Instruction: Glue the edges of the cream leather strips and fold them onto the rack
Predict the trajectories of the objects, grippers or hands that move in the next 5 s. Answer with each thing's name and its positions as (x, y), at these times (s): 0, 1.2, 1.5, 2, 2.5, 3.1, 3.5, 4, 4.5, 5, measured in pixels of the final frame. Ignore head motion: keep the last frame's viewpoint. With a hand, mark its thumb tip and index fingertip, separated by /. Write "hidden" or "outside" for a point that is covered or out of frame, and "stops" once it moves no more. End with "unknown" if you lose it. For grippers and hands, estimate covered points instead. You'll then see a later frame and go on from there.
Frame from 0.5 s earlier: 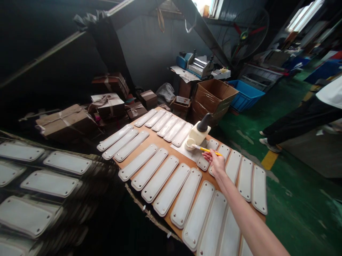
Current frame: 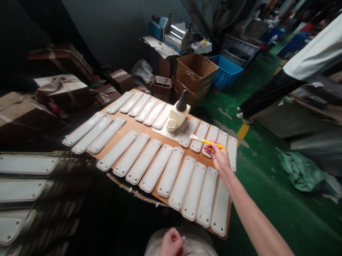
yellow-handled glue brush: (206, 142) (247, 207) (250, 219) (243, 231) (240, 218) (247, 193) (243, 236) (242, 233) (254, 152) (245, 141)
left hand: (190, 236)/(182, 241) (217, 229)/(215, 234) (218, 229)/(216, 234) (219, 229)/(217, 234) (220, 229)/(217, 234) (218, 230)/(217, 234) (218, 231)/(217, 234) (218, 230)/(216, 234) (224, 205)/(225, 208) (230, 167)/(230, 167)
right hand: (212, 141)/(213, 142) (250, 215)/(243, 209) (254, 225)/(246, 218) (248, 242)/(238, 235) (244, 227)/(236, 222) (249, 199)/(243, 194) (247, 242)/(242, 243) (245, 236)/(241, 238) (255, 155)/(252, 153) (244, 142)/(241, 142)

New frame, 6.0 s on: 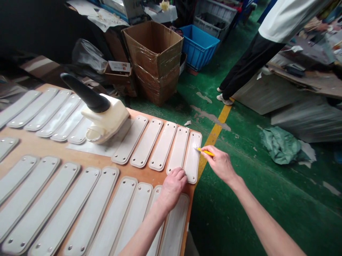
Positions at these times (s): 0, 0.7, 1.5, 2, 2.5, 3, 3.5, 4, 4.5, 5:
yellow-handled glue brush: (204, 151) (198, 174) (196, 136) (184, 171) (187, 139) (180, 174) (177, 127) (166, 167) (175, 130) (164, 161)
left hand: (187, 182)/(188, 183) (186, 181)/(184, 185) (175, 180)/(178, 179) (171, 178)/(173, 180) (169, 179)/(172, 181) (169, 178)/(170, 182) (155, 175)/(159, 170) (154, 174)/(159, 170) (154, 174)/(158, 174) (153, 175)/(157, 174)
right hand: (203, 153)/(200, 153) (199, 176)/(196, 177) (197, 139)/(195, 137) (185, 175)/(182, 175) (187, 139)/(186, 138) (181, 177)/(177, 178) (176, 129)/(175, 128) (166, 170)/(164, 170) (173, 130)/(174, 130) (163, 163)/(162, 163)

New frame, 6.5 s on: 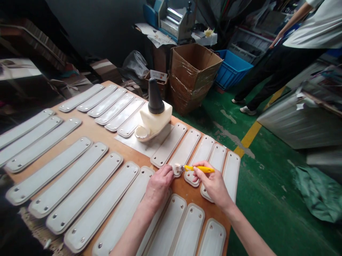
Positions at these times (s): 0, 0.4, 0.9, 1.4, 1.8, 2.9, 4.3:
yellow-handled glue brush: (194, 169) (204, 141) (193, 167) (202, 143) (184, 136) (185, 132) (177, 158)
left hand: (174, 176)/(176, 175) (171, 177)/(174, 179) (172, 177)/(175, 178) (169, 177)/(172, 179) (157, 166)/(160, 169) (153, 166)/(157, 171) (153, 166)/(155, 171)
right hand: (194, 168)/(192, 169) (205, 139)/(204, 139) (192, 166)/(190, 166) (202, 144)/(201, 142) (181, 137)/(179, 136) (182, 133)/(182, 131) (177, 155)/(179, 158)

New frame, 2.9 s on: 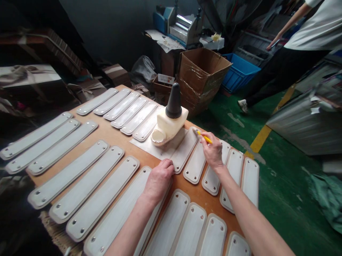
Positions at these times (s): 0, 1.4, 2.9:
yellow-handled glue brush: (203, 136) (196, 164) (166, 140)
cream leather strip: (238, 245) (238, 245) outside
left hand: (171, 171)/(174, 176) (170, 171)/(173, 176) outside
right hand: (201, 137)/(199, 136) (199, 161)/(197, 163) outside

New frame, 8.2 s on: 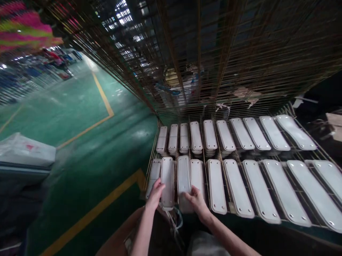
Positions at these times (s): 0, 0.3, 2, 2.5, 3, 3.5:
cream leather strip: (180, 186) (167, 180) hidden hidden hidden hidden

